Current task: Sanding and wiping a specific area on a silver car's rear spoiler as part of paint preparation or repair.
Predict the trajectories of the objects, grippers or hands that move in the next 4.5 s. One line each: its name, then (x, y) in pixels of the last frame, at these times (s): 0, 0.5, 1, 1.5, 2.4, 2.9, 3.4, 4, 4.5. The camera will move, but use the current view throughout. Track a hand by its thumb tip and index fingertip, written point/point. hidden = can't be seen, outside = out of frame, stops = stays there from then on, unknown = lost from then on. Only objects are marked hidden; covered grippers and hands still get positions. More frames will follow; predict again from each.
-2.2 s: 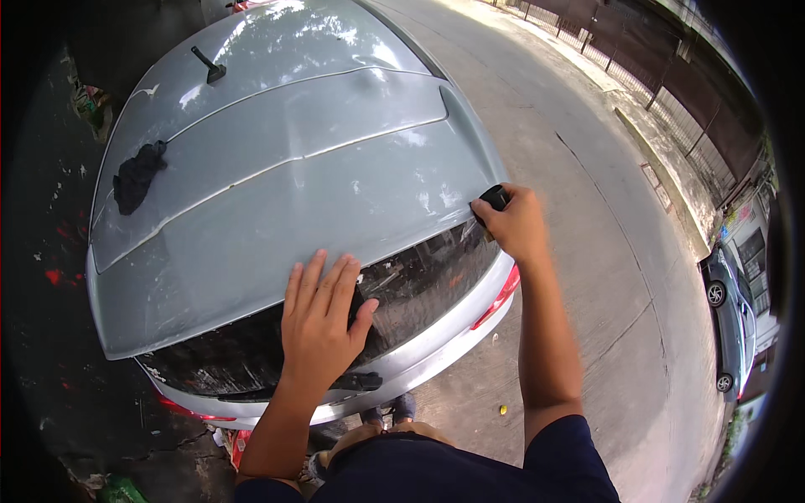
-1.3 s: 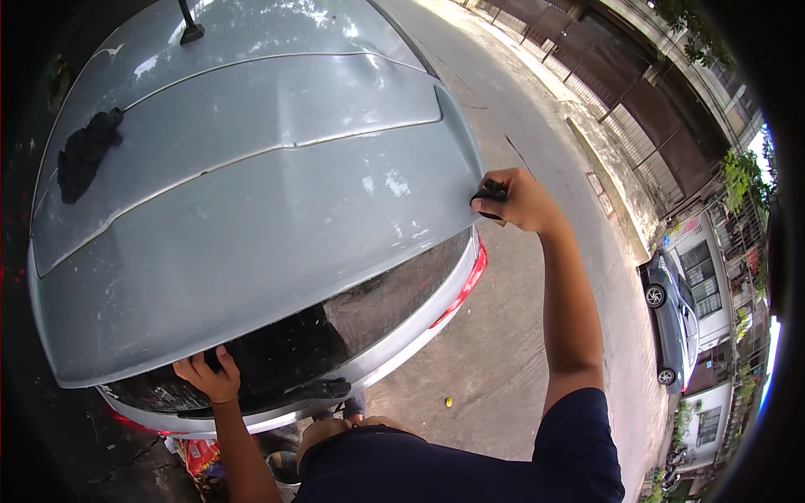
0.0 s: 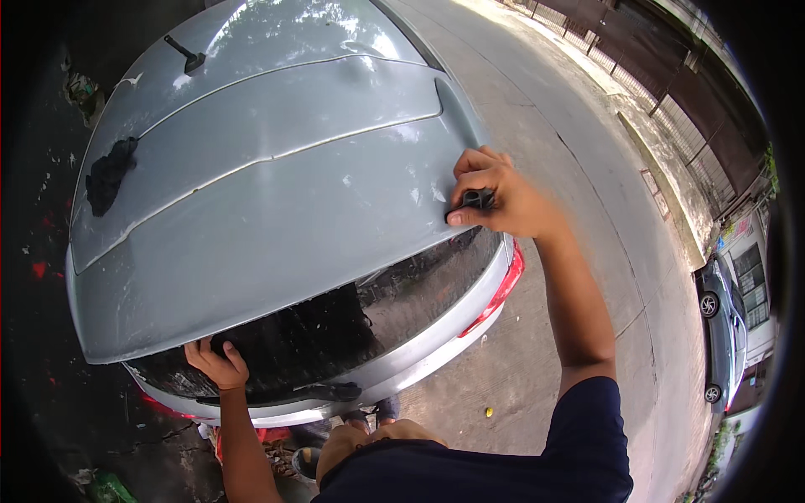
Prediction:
black sanding block: (473, 201) (478, 325) (498, 345) (373, 266) (199, 224) (193, 299) (215, 303) (170, 256) (166, 244)
left hand: (226, 341)/(205, 331) (443, 275)/(436, 220) (403, 250)/(391, 201) (249, 244)/(205, 197) (227, 343)/(195, 327) stops
right hand: (445, 229)/(454, 212) (470, 316)/(472, 320) (494, 339)/(494, 337) (353, 267)/(367, 258) (192, 247)/(198, 234) (185, 288)/(186, 275) (213, 321)/(208, 302) (174, 270)/(170, 256) (168, 259)/(166, 243)

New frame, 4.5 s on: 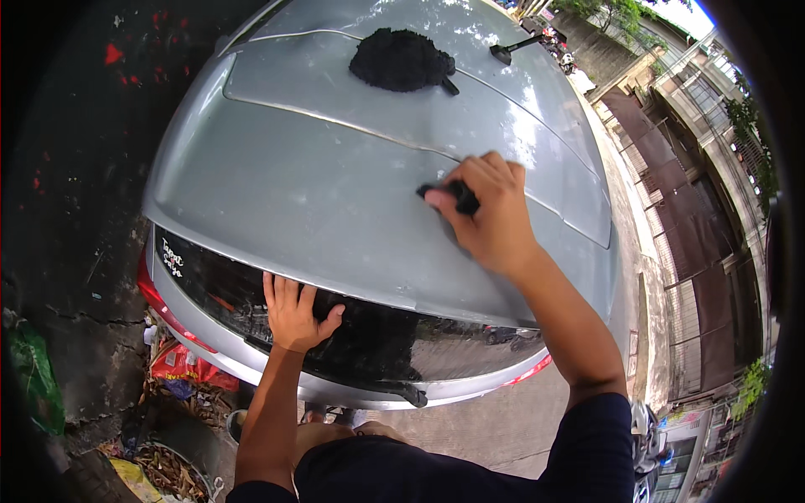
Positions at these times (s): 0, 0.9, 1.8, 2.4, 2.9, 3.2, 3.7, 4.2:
black sanding block: (452, 196) (454, 250) (477, 256) (527, 204) (530, 301) (534, 298) (491, 299) (456, 296)
left hand: (343, 304)/(317, 270) (342, 301)/(313, 266) (337, 302)/(308, 267) (333, 302)/(301, 262) stops
right hand: (432, 207)/(457, 198) (436, 245)/(460, 231) (462, 243)/(479, 231) (512, 221)/(527, 212) (514, 285)/(528, 277) (520, 281)/(535, 273) (471, 310)/(490, 293) (448, 310)/(469, 295)

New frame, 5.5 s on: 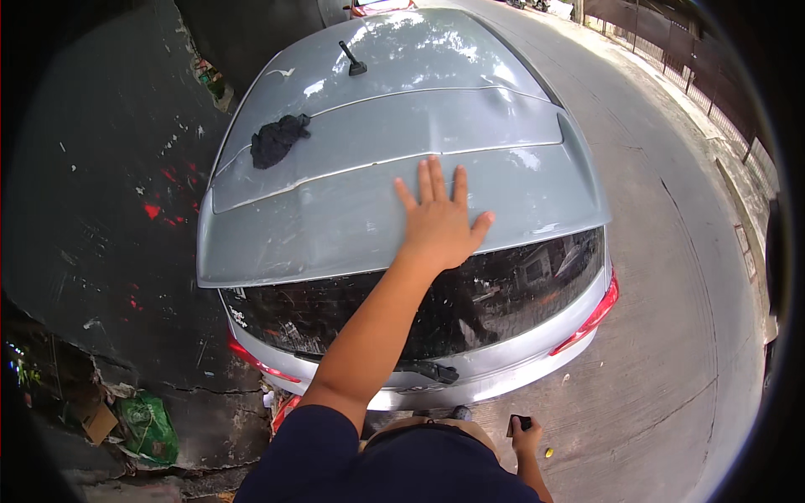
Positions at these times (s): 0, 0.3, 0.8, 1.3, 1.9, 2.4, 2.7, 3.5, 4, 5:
black sanding block: (518, 425) (532, 460) (515, 454) (517, 438) (528, 423) (509, 437) (527, 443) (511, 431) (501, 479) (498, 473)
black cloth: (278, 140) (278, 140) (322, 198) (589, 184) (264, 239) (557, 165) (440, 100) (401, 102) stops
left hand: (480, 215)/(446, 169) (384, 122)/(355, 96) (348, 190)/(307, 176) (596, 208)/(597, 189) (280, 227)/(259, 214) (595, 183)/(584, 150) (460, 91)/(457, 65) (587, 159)/(565, 117) (593, 236)/(594, 193) (589, 185)/(577, 147)
right hand: (512, 416)/(519, 422) (536, 451)/(541, 454) (516, 448)/(518, 452) (516, 431)/(519, 433) (526, 416)/(530, 418) (507, 431)/(510, 433) (522, 435)/(525, 436) (510, 424)/(514, 427) (503, 472)/(505, 475) (500, 464)/(501, 468)

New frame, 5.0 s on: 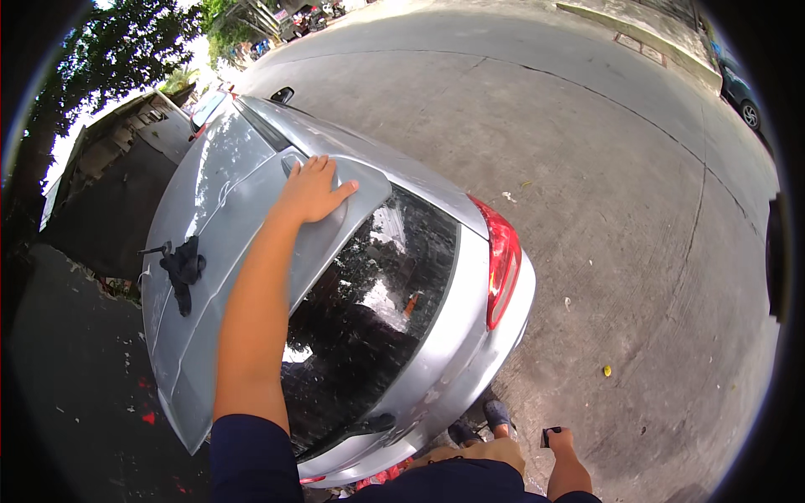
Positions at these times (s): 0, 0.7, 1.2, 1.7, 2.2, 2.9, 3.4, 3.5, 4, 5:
black sanding block: (550, 436) (551, 427) (548, 410) (547, 381) (514, 379) (514, 382) (513, 385) (478, 391) (459, 412) (316, 421)
black cloth: (184, 269) (184, 269) (184, 269) (184, 269) (184, 269) (195, 274) (208, 349) (212, 357) (202, 399) (199, 390)
left hand: (352, 186)/(327, 160) (393, 186)/(347, 158) (357, 280)/(332, 240) (226, 397)/(204, 397) (272, 307)/(236, 282) (199, 300)/(187, 288) (233, 348)/(209, 346) (228, 357)/(210, 352) (210, 381)/(201, 384) (205, 390)/(192, 381)
right hand: (545, 429)/(550, 430) (542, 420)/(546, 422) (541, 404)/(545, 405) (537, 380)/(545, 374) (505, 379)/(512, 374) (535, 409)/(536, 408) (500, 390)/(506, 383) (472, 394)/(478, 387) (451, 414)/(453, 406) (313, 422)/(310, 416)

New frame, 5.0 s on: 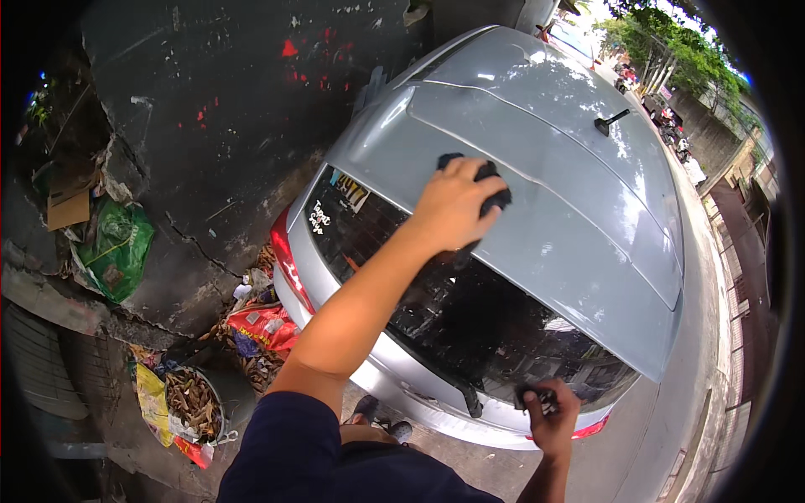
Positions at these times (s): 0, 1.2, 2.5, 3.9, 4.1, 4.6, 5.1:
black sanding block: (536, 399) (567, 390) (552, 177) (551, 192) (550, 196) (550, 187) (544, 181)
black cloth: (478, 189) (463, 151) (591, 178) stops
left hand: (490, 206)/(494, 180) (494, 178)/(487, 141) (360, 221)/(341, 211) stops
right hand: (527, 392)/(535, 389) (555, 381)/(564, 380) (536, 192)/(552, 188) (539, 196)/(557, 205) (539, 202)/(555, 202) (538, 195)/(551, 184) (536, 188)/(548, 178)

